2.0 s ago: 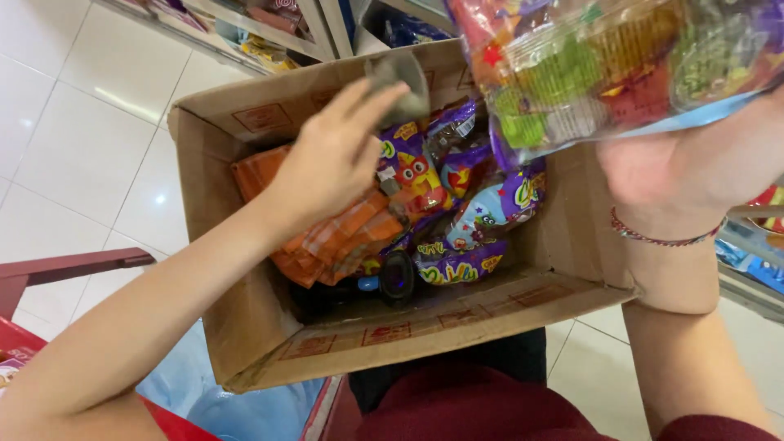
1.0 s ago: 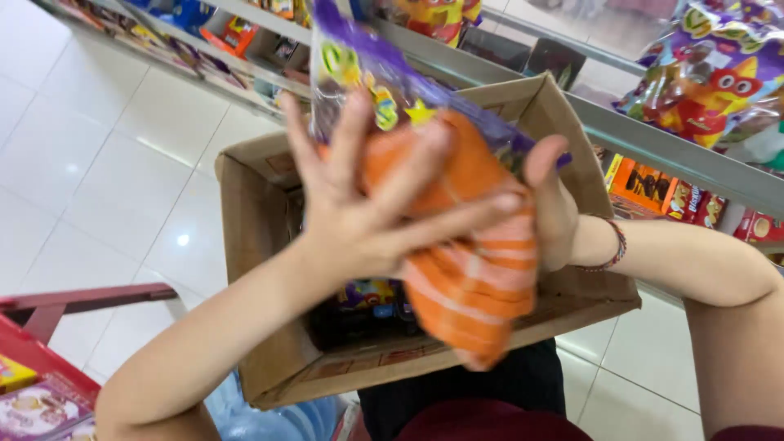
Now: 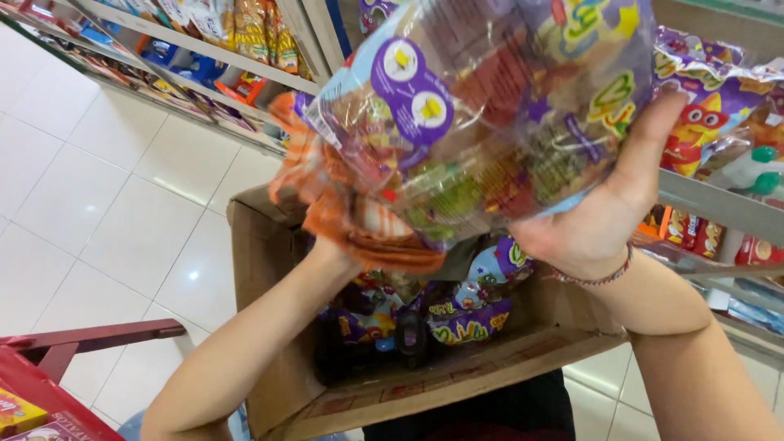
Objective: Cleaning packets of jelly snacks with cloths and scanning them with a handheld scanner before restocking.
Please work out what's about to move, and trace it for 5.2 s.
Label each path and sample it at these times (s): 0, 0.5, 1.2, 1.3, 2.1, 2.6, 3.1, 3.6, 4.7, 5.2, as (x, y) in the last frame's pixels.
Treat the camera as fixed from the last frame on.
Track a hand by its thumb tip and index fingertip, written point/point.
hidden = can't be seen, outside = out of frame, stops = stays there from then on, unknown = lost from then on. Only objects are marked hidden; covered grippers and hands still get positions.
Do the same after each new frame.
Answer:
purple My Jelly snack packet: (490, 110) (345, 94) (521, 162) (524, 148) (510, 161) (373, 159) (430, 161) (448, 125) (482, 98) (468, 104)
orange checked cloth: (349, 202) (308, 207) (421, 220) (426, 228) (326, 248) (344, 286) stops
black handheld barcode scanner: (374, 349) (374, 349) (374, 349) (374, 349) (374, 349) (374, 349) (374, 349) (390, 346) hidden hidden
left hand: (346, 188)/(343, 156) (354, 196)/(342, 163) (480, 217)/(473, 163) (477, 212)/(483, 159) (369, 281)/(392, 246) (411, 241)/(361, 164) (299, 195)/(325, 207) (360, 372)/(358, 357) unknown
right hand: (678, 93)/(570, 32) (533, 122)/(452, 87) (467, 165)/(421, 197) (402, 152)/(477, 134) (537, 163)/(533, 99) (454, 254)/(496, 90) (457, 183)/(438, 140) (511, 143)/(460, 124) (512, 118)/(496, 63) (508, 110)/(483, 67)

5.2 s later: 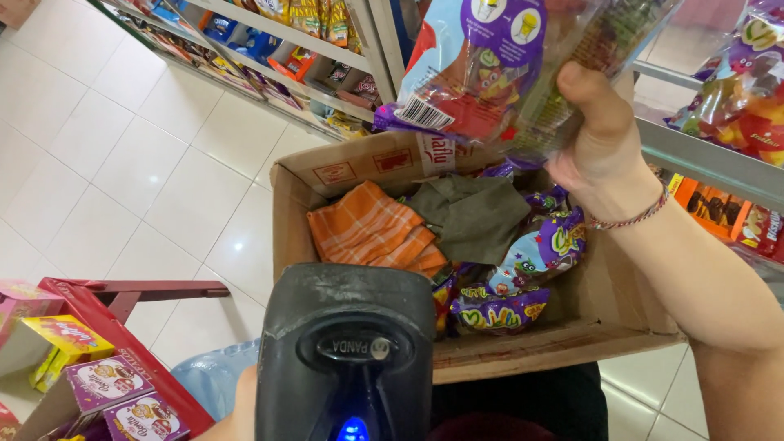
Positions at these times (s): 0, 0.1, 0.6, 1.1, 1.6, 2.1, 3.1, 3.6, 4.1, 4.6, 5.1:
purple My Jelly snack packet: (521, 67) (526, 72) (506, 96) (463, 120) (512, 91) (412, 127) (478, 78) (518, 63) (394, 110) (469, 120) outside
black handheld barcode scanner: hidden hidden (260, 244) (279, 125) (281, 119) (304, 119) (384, 293) (419, 309) stops
right hand: (565, 74)/(541, 26) (568, 72)/(540, 34) (575, 82)/(546, 52) (580, 115)/(526, 54) (667, 33)/(605, 1) (594, 80)/(535, 43) (591, 57)/(587, 18) (533, 74)/(547, 48) (436, 226)/(412, 151) (506, 149)/(492, 133) outside

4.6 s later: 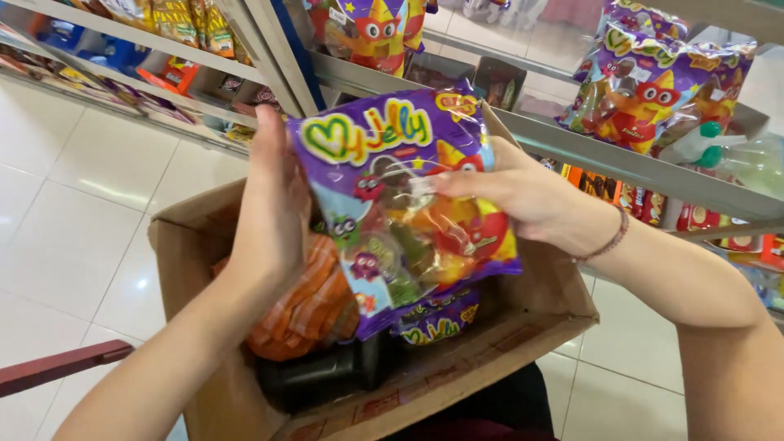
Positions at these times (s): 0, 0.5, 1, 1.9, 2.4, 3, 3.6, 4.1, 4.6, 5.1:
purple My Jelly snack packet: (410, 202) (493, 6) (472, 3) (463, 8) (465, 4) outside outside stops
purple My Jelly snack packet: (635, 92) (635, 92) (635, 92) (635, 92) (635, 92) (635, 92) (635, 92) (617, 120) (609, 102) (488, 181)
dark olive green cloth: (406, 231) (406, 231) (406, 231) (406, 231) (406, 231) (406, 231) (406, 231) (406, 231) (405, 208) (350, 225)
left hand: (269, 119)/(331, 113) (351, 176)/(340, 148) (349, 187)/(342, 155) (352, 191)/(348, 156) (353, 195)/(351, 160) (352, 203)/(355, 163) (356, 187)/(352, 150) (396, 242)/(412, 189) (391, 214)/(399, 195) (359, 224)/(332, 142)
right hand: (442, 183)/(424, 163) (544, 0)/outside outside (508, 1)/outside (492, 21)/(507, 14) (453, 18)/(464, 4) (623, 79)/(713, 35) (632, 118)/(674, 92) (595, 119)/(629, 87) (512, 245)/(563, 134)

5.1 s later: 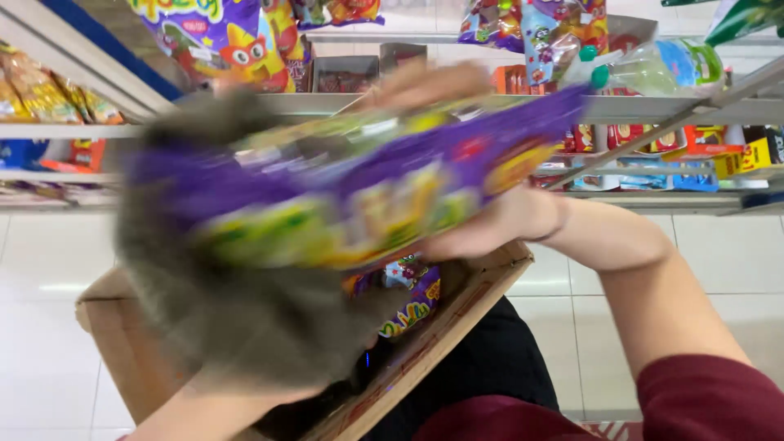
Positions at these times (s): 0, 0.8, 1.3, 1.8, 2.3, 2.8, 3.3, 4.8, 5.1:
purple My Jelly snack packet: (368, 184) (264, 128) (303, 148) (266, 297) (169, 342) (111, 220) (302, 108) (226, 274) (321, 232)
dark olive green cloth: (233, 276) (262, 223) (285, 283) (203, 198) (154, 156) (304, 202) (276, 270) (250, 258) (189, 219)
left hand: (233, 275)/(178, 199) (343, 248)/(321, 185) (322, 262)/(352, 235) (288, 210)/(223, 148) (197, 205)/(119, 158) (369, 247)/(371, 193) (317, 274)/(241, 194) (290, 265)/(243, 236) (319, 258)/(236, 205)
right hand: (417, 237)/(418, 118) (363, 156)/(330, 131) (450, 85)/(381, 58) (326, 182)/(281, 147) (327, 130)/(262, 123) (365, 90)/(291, 49) (501, 4)/outside (404, 179)/(315, 99) (370, 173)/(313, 122)

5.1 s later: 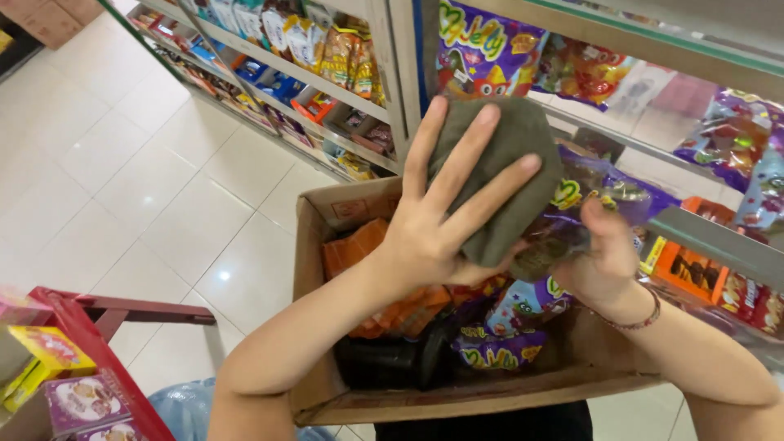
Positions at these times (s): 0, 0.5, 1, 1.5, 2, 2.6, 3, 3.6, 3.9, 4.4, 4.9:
purple My Jelly snack packet: (588, 202) (580, 211) (584, 168) (527, 155) (623, 170) (558, 191) (577, 198) (585, 199) (642, 217) (619, 222) (614, 195)
orange checked cloth: (380, 288) (380, 288) (380, 288) (380, 288) (380, 288) (399, 265) (366, 174) (614, 278) (590, 304) (454, 249) (527, 259)
dark olive green cloth: (490, 165) (516, 155) (513, 255) (514, 212) (499, 285) (512, 329) stops
left hand: (525, 236)/(527, 170) (538, 232)/(539, 157) (501, 285)/(535, 275) (550, 277)/(582, 213) (476, 347)/(515, 301) (382, 290)/(430, 243) (393, 205)/(397, 164) (579, 252)/(611, 230) (557, 290)/(584, 276) (496, 281)/(515, 288) (536, 272)/(553, 256)
right hand: (587, 203)/(554, 156) (596, 211)/(557, 150) (688, 157)/(606, 122) (608, 178)/(533, 154) (751, 158)/(684, 128) (680, 169)/(604, 147) (692, 185)/(615, 148) (611, 279)/(615, 227) outside/(719, 214) outside/(682, 180) (744, 214)/(629, 161)

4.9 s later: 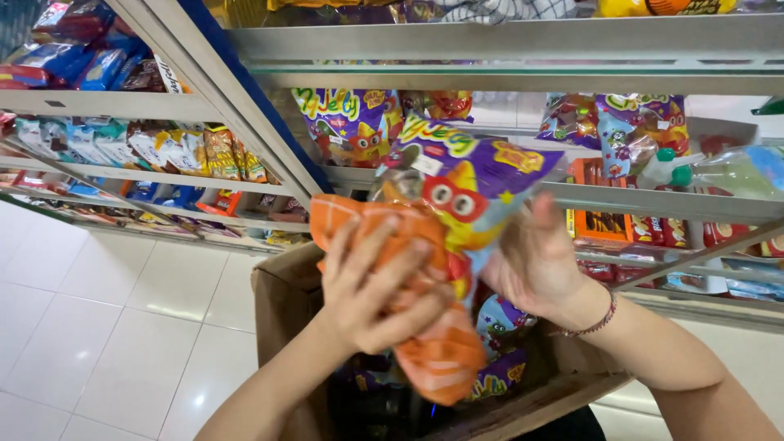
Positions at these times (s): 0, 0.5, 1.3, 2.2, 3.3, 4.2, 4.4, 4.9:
purple My Jelly snack packet: (459, 202) (431, 269) (480, 233) (408, 232) (471, 188) (498, 162) (459, 174) (329, 234)
orange checked cloth: (404, 294) (361, 262) (393, 287) (351, 312) stops
black handheld barcode scanner: (386, 407) (386, 407) (386, 407) (386, 407) (400, 387) (399, 367) (416, 376) (385, 371)
left hand: (428, 294)/(426, 281) (458, 307)/(461, 270) (416, 328)/(447, 313) (381, 282)/(364, 230) (389, 411)/(386, 365) (402, 409)/(382, 359) (415, 405)/(399, 357) (342, 282)/(334, 253)
right hand: (548, 186)/(462, 167) (430, 293)/(406, 226) (543, 235)/(475, 197) (454, 286)/(475, 179) (505, 202)/(468, 170) (504, 208)/(505, 158) (458, 223)/(478, 174) (415, 308)/(402, 211)

